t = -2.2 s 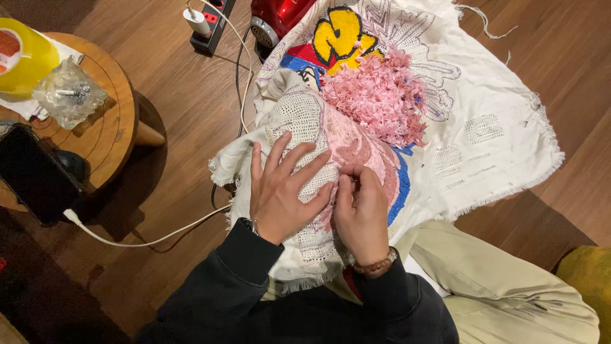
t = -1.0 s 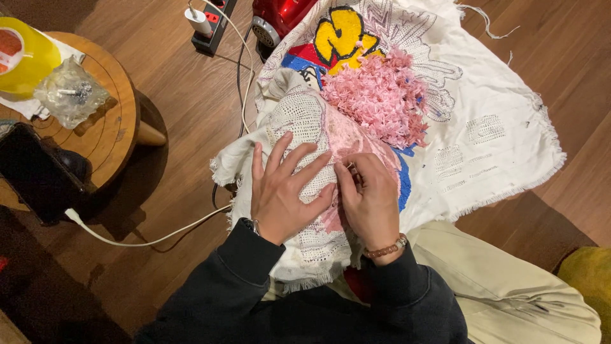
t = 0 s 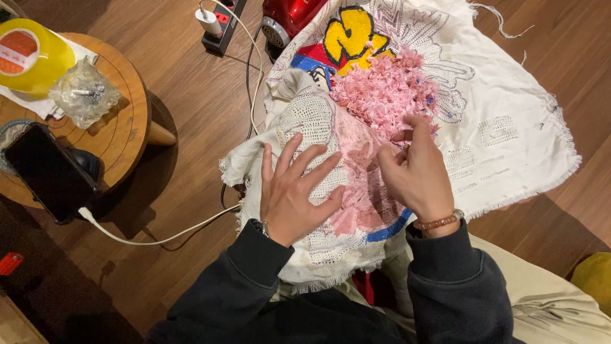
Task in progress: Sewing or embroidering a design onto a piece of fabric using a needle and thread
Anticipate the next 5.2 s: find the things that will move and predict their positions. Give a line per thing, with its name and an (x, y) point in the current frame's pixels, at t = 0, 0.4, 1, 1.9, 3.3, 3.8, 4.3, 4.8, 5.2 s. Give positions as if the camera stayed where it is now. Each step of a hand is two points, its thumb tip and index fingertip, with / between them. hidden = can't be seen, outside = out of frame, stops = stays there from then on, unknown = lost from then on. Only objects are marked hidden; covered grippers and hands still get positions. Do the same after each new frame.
right hand: (382, 150)/(404, 120) (398, 152)/(398, 100) (357, 183)/(352, 177) (355, 182)/(352, 175) (354, 174)/(351, 168) (356, 173)/(356, 168) (346, 168)/(344, 164) (357, 175)/(360, 175) (383, 173)/(379, 166)

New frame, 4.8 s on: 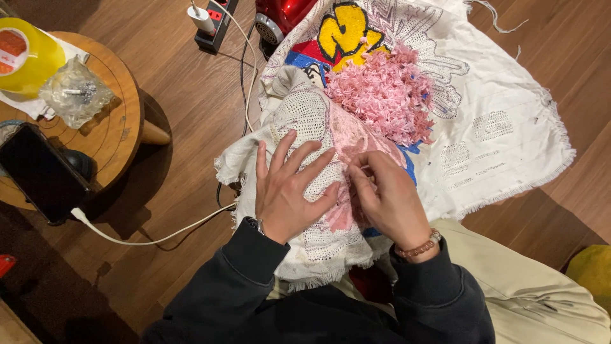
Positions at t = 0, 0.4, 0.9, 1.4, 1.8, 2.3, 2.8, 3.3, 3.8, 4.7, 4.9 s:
right hand: (351, 172)/(354, 171) (377, 169)/(374, 162) (354, 181)/(352, 174) (352, 181)/(351, 173) (353, 176)/(349, 168) (350, 173)/(355, 157) (348, 166)/(351, 169) (386, 151)/(396, 131) (357, 175)/(355, 173) (356, 173)/(354, 170) (352, 170)/(352, 171)

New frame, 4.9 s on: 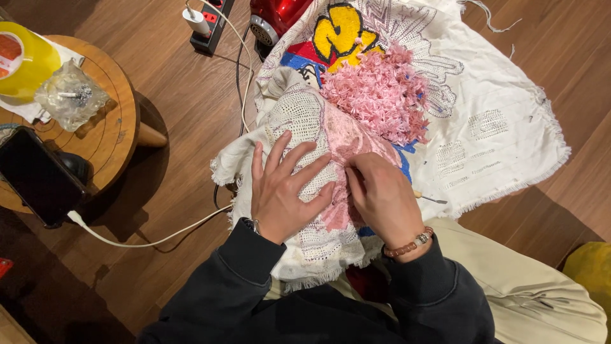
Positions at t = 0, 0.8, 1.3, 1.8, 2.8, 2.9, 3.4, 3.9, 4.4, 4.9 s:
thin needle tool: (426, 198) (419, 202) (416, 192) (413, 181) (423, 216) (421, 216) (416, 220) (411, 224) (406, 228) hidden
right hand: (348, 169)/(348, 170) (349, 167)/(348, 164) (361, 162)/(357, 158) (337, 163)/(339, 162) (348, 181)/(347, 177) (349, 181)/(346, 177) (351, 181)/(347, 176) (347, 179)/(342, 175) (346, 179)/(343, 173) (349, 173)/(347, 168)

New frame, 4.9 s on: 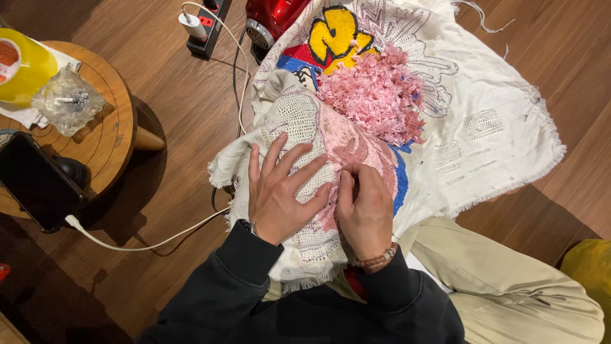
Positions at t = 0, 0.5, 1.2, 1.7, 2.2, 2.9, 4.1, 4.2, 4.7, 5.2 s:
left hand: (330, 186)/(325, 160) (331, 187)/(325, 160) (331, 188)/(326, 160) (331, 188)/(326, 160) (330, 188)/(325, 159) (329, 187)/(324, 159) (342, 202)/(326, 163) stops
right hand: (345, 175)/(344, 170) (335, 175)/(333, 170) (372, 160)/(378, 149) (340, 181)/(340, 180) (342, 179)/(344, 180) (343, 177)/(346, 172) (344, 197)/(342, 190) (344, 196)/(341, 190) (344, 195)/(343, 192) (343, 190)/(341, 189)

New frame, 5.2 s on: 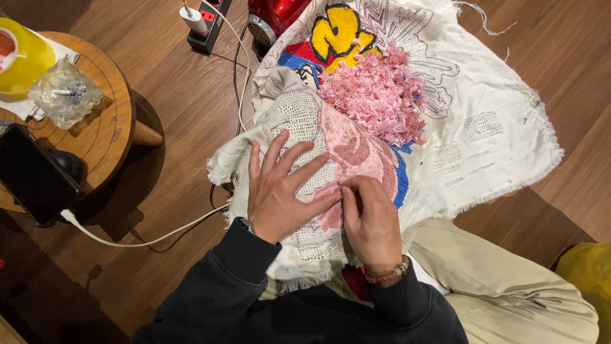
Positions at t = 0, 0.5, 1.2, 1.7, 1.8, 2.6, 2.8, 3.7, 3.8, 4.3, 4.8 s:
left hand: (342, 198)/(327, 159) (342, 198)/(326, 160) (342, 197)/(327, 159) (341, 196)/(326, 159) (339, 194)/(327, 159) (326, 229)/(335, 186) (329, 229)/(338, 188) (331, 228)/(336, 188) (331, 229)/(336, 189) (331, 228)/(337, 187) (337, 195)/(337, 181)
right hand: (344, 189)/(342, 188) (344, 190)/(343, 188) (346, 190)/(343, 189) (350, 185)/(347, 182) (349, 189)/(347, 189) (352, 194)/(351, 192) (353, 193)/(351, 190) (355, 191)/(350, 189) (358, 188)/(358, 186) (350, 189)/(348, 186) (356, 194)/(354, 194)

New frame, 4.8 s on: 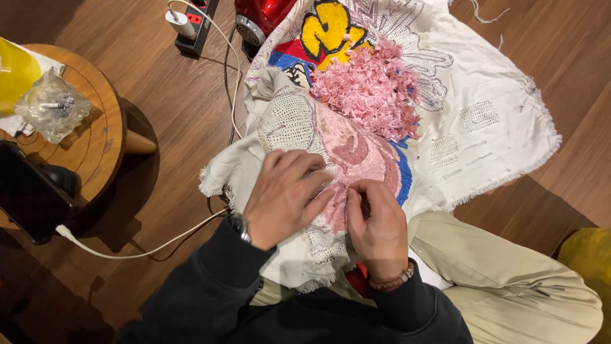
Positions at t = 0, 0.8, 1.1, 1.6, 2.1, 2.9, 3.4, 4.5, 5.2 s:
left hand: (333, 193)/(332, 179) (335, 172)/(334, 167) (334, 180)/(330, 178) (333, 177)/(325, 181) (334, 178)/(325, 182) (334, 179)/(326, 183) (335, 181)/(325, 183) (334, 176)/(333, 174) (337, 174)/(340, 165)
right hand: (351, 192)/(350, 192) (348, 191)/(347, 191) (346, 189)/(343, 190) (348, 184)/(345, 184) (346, 186)/(345, 186) (348, 187)/(348, 188) (346, 185)/(345, 187) (340, 185)/(340, 182) (358, 183)/(357, 179)

